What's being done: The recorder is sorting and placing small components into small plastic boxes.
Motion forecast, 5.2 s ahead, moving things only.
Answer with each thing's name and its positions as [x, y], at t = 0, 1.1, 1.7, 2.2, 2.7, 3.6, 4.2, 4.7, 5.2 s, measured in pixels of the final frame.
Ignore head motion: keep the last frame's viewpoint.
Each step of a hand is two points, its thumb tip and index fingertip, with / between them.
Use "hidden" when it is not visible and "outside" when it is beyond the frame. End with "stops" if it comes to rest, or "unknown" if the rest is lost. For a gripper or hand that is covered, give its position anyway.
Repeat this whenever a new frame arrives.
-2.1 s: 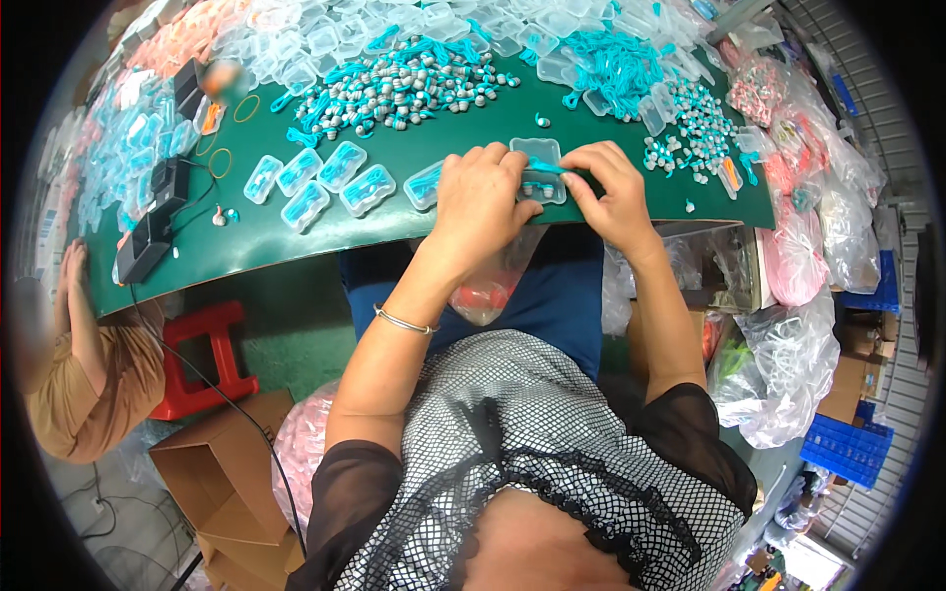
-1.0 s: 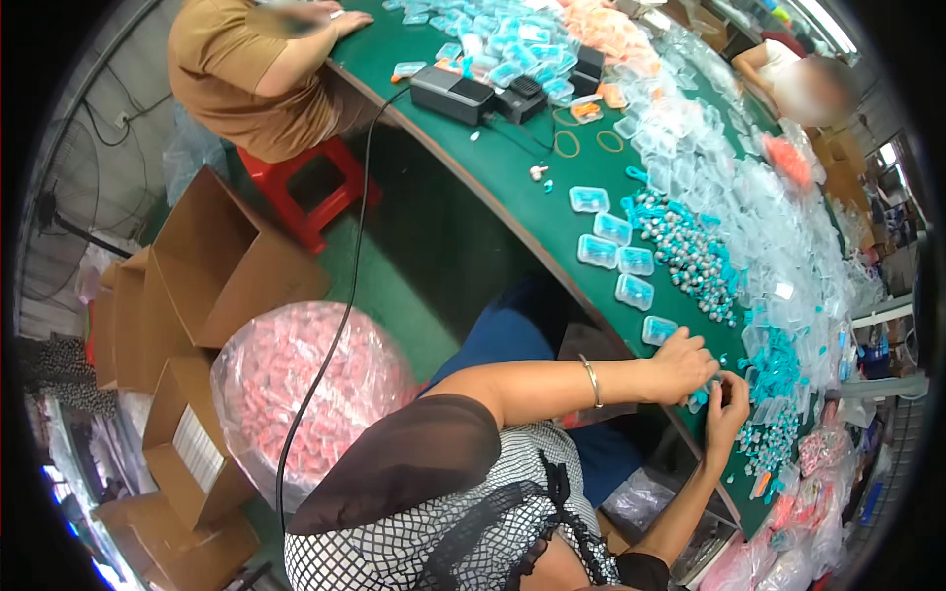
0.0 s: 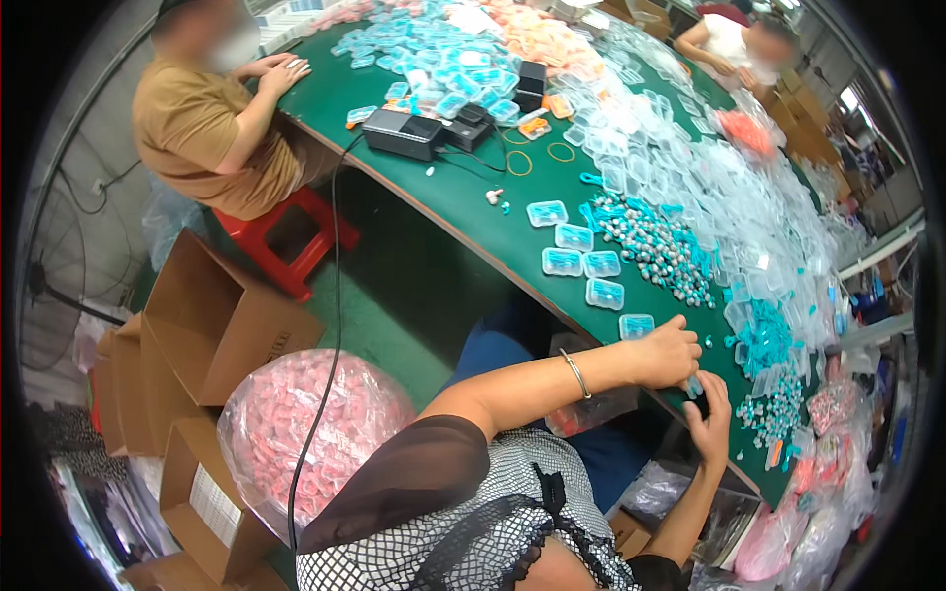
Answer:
clear plastic box: [692, 386] [656, 375] [653, 366] [651, 362] [653, 361] [652, 333] [636, 335] [639, 341] [647, 351]
left hand: [679, 392]/[679, 373] [644, 389]/[648, 362] [640, 383]/[643, 356] [641, 371]/[641, 353] [639, 374]/[656, 342] [637, 342]/[651, 325] [614, 347]/[638, 317] [621, 355]/[649, 319] [642, 326]/[661, 321]
right hand: [693, 402]/[697, 378] [648, 387]/[666, 369] [662, 373]/[660, 361] [655, 364]/[659, 356] [657, 377]/[665, 347] [685, 363]/[688, 342] [651, 365]/[666, 341] [632, 365]/[663, 332] [639, 386]/[676, 347]

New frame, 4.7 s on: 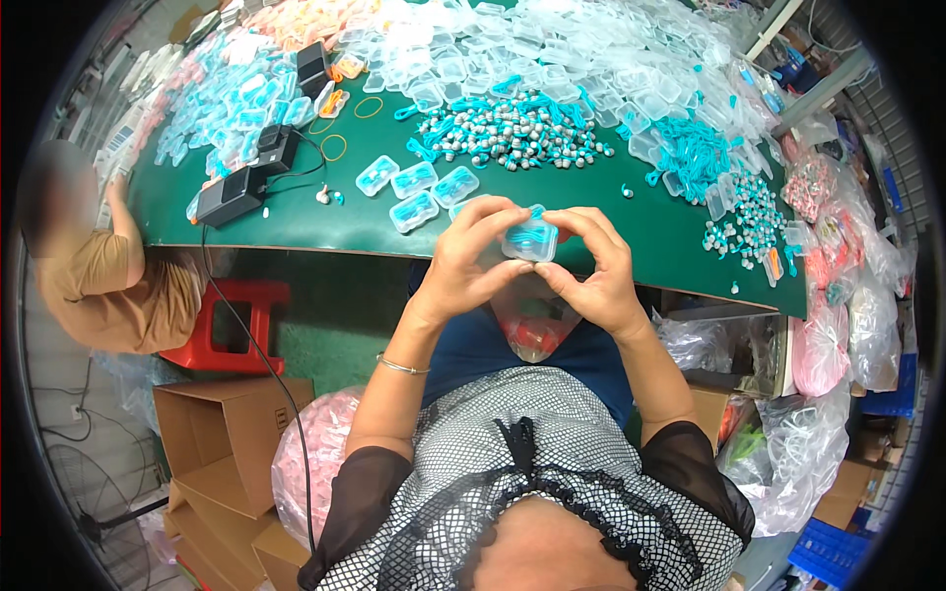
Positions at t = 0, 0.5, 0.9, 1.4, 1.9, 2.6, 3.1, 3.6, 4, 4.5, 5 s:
clear plastic box: [529, 239] [545, 243] [576, 265] [583, 278] [576, 277] [581, 248] [572, 247] [561, 244] [568, 250] [500, 235] hidden
left hand: [524, 262]/[526, 211] [518, 224]/[547, 202] [565, 239]/[589, 223] [581, 265]/[598, 253] [563, 262]/[591, 254] [556, 236]/[579, 213] [549, 238]/[565, 212] [553, 239]/[557, 203] [560, 252]/[559, 229] [486, 235]/[485, 222] [378, 137]/[369, 131]
right hand: [537, 267]/[548, 215] [559, 284]/[575, 222] [569, 308]/[572, 230] [573, 323]/[584, 246] [574, 318]/[576, 245] [596, 272]/[578, 209] [589, 272]/[569, 207] [557, 274]/[559, 219] [563, 270]/[566, 237] [521, 266]/[514, 220] [586, 204]/[583, 188]

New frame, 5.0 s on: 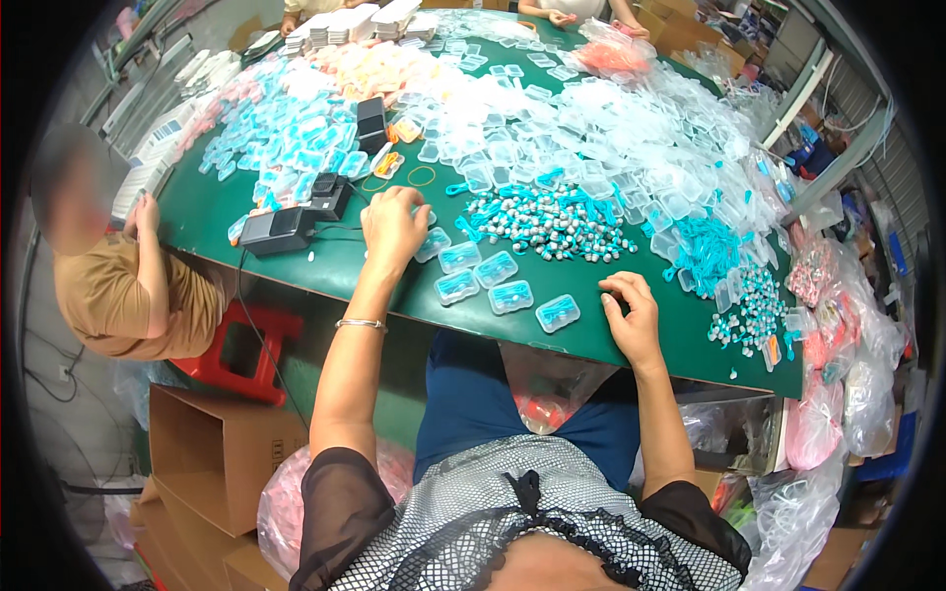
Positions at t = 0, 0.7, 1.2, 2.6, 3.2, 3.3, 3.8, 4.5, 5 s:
clear plastic box: hidden hidden [622, 306] [617, 321] [615, 322] [615, 322] [615, 322] [617, 321] [615, 330]
left hand: [425, 209]/[417, 203] [471, 185]/[476, 177] [609, 321]/[610, 317] [538, 262]/[530, 253] [536, 257]/[537, 251] [534, 259]/[534, 253] [593, 324]/[597, 315] [607, 340]/[612, 315] [602, 360]/[602, 322]
right hand: [606, 298]/[605, 284] [597, 304]/[596, 297] [645, 292]/[641, 279] [638, 319]/[634, 309] [705, 342]/[708, 337] [702, 340]/[707, 336] [628, 342]/[631, 335] [639, 341]/[637, 330] [666, 290]/[664, 279]

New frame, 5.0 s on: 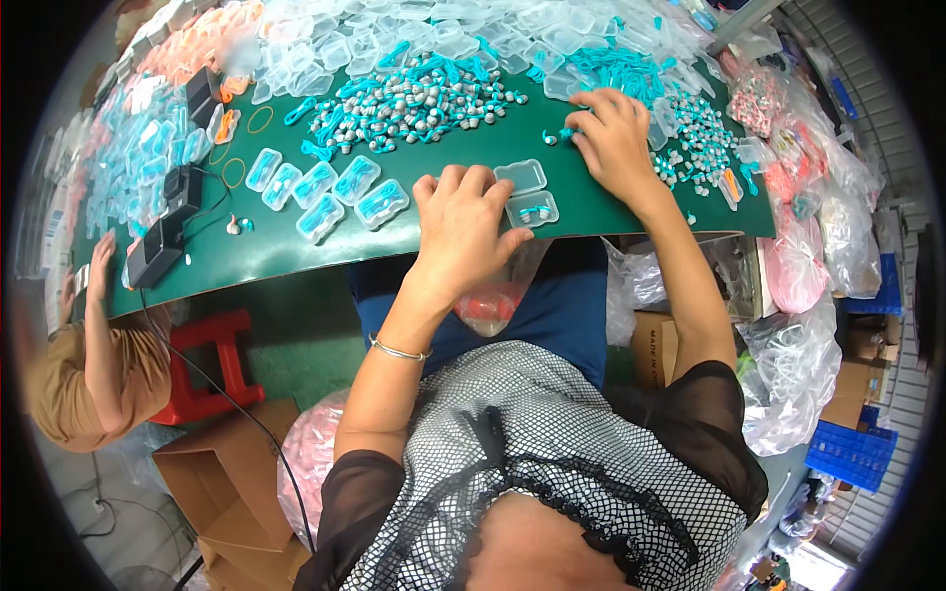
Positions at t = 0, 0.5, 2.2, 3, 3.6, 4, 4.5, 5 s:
clear plastic box: [526, 194] [524, 194] [507, 195] [435, 211] [405, 181] [219, 143] hidden hidden
clear box of teal earplugs: [319, 219] [319, 219] [319, 219] [324, 206] [327, 196] [212, 173] hidden hidden
clear box of teal earplugs: [381, 204] [381, 204] [381, 204] [373, 180] [391, 176] [264, 184] hidden hidden
coiled teal cord: [569, 131] [523, 204] hidden hidden hidden hidden hidden hidden
left hand: [522, 233]/[508, 189] [524, 231]/[510, 192] [498, 213]/[488, 192] [367, 204]/[349, 175] [342, 210]/[312, 185] [213, 168]/[223, 148] [114, 131]/[128, 141] [301, 192]/[290, 146]
right hand: [581, 132]/[574, 121] [537, 204]/[536, 190] [551, 125]/[551, 104] [445, 238]/[413, 174] [405, 201]/[389, 161] [221, 152]/[223, 137] [220, 128]/[205, 103] [390, 180]/[335, 170]

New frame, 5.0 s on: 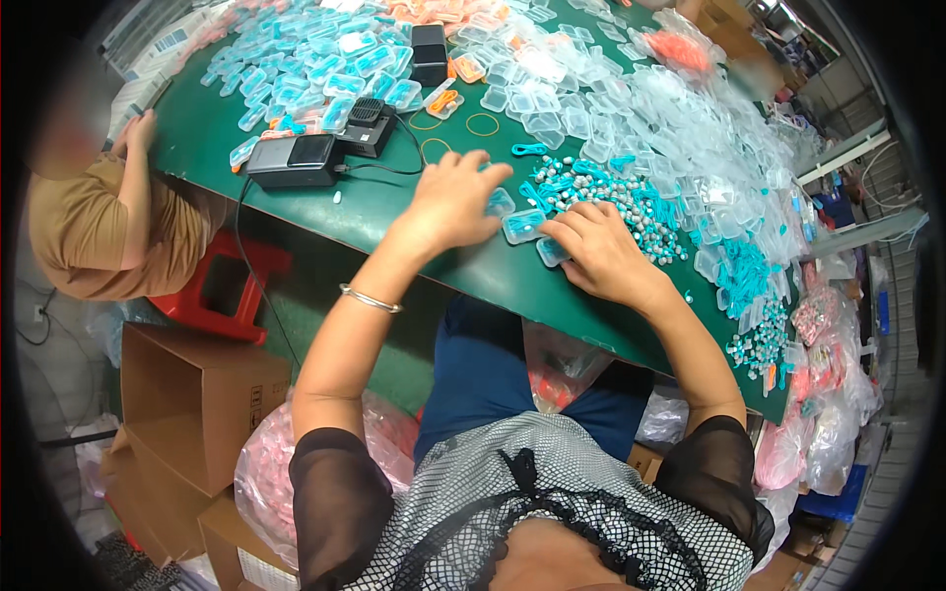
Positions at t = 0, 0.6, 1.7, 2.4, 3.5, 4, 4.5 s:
clear box of teal earplugs: [498, 204] [486, 183] hidden hidden hidden hidden hidden
clear box of teal earplugs: [525, 226] [512, 209] hidden hidden hidden hidden hidden
clear box of teal earplugs: [553, 250] [526, 214] hidden hidden hidden hidden hidden
left hand: [489, 219]/[503, 172] [505, 193]/[501, 160] [390, 111]/[382, 71] [391, 51]/[390, 28] [629, 283]/[637, 284] [652, 343]/[664, 296] [646, 338]/[653, 298]
right hand: [573, 263]/[543, 228] [525, 229]/[516, 191] [635, 272]/[629, 252] [667, 303]/[666, 291] [674, 325]/[681, 310] [672, 330]/[674, 321] [683, 292]/[685, 285]

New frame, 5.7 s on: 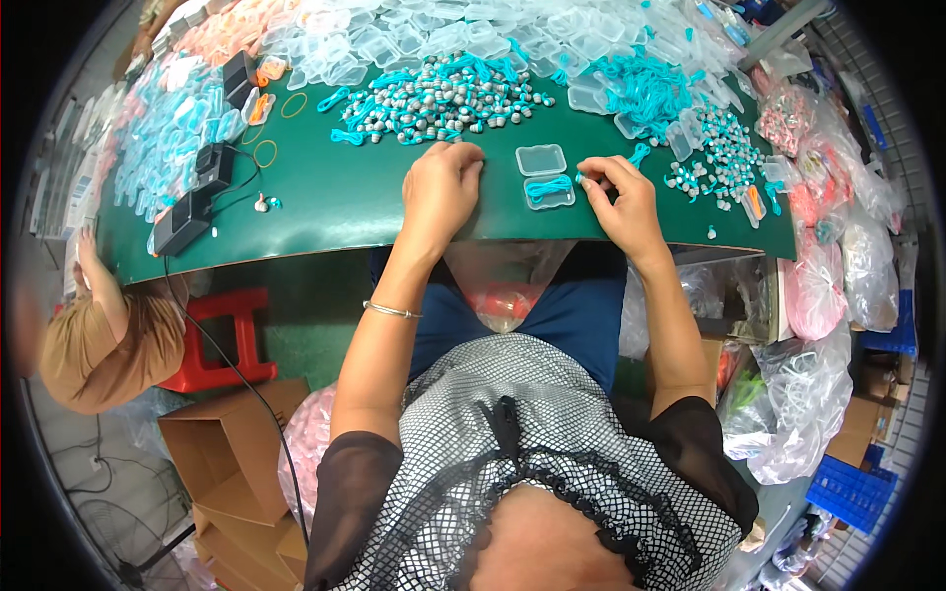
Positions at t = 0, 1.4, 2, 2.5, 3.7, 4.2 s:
clear plastic box: [545, 176] [550, 174] [542, 194] [379, 174] stops
clear plastic box: [587, 95] [587, 95] [587, 95] [566, 115] [528, 185] [529, 189]
left hand: [478, 165]/[476, 155] [554, 215]/[548, 166] [536, 208]/[528, 188] [375, 198]/[365, 167] [521, 143]/[551, 140] [509, 131]/[545, 133]
right hand: [589, 180]/[583, 162] [560, 160]/[558, 141] [548, 207]/[543, 190] [572, 141]/[562, 117] [525, 175]/[535, 139] [522, 178]/[536, 149]

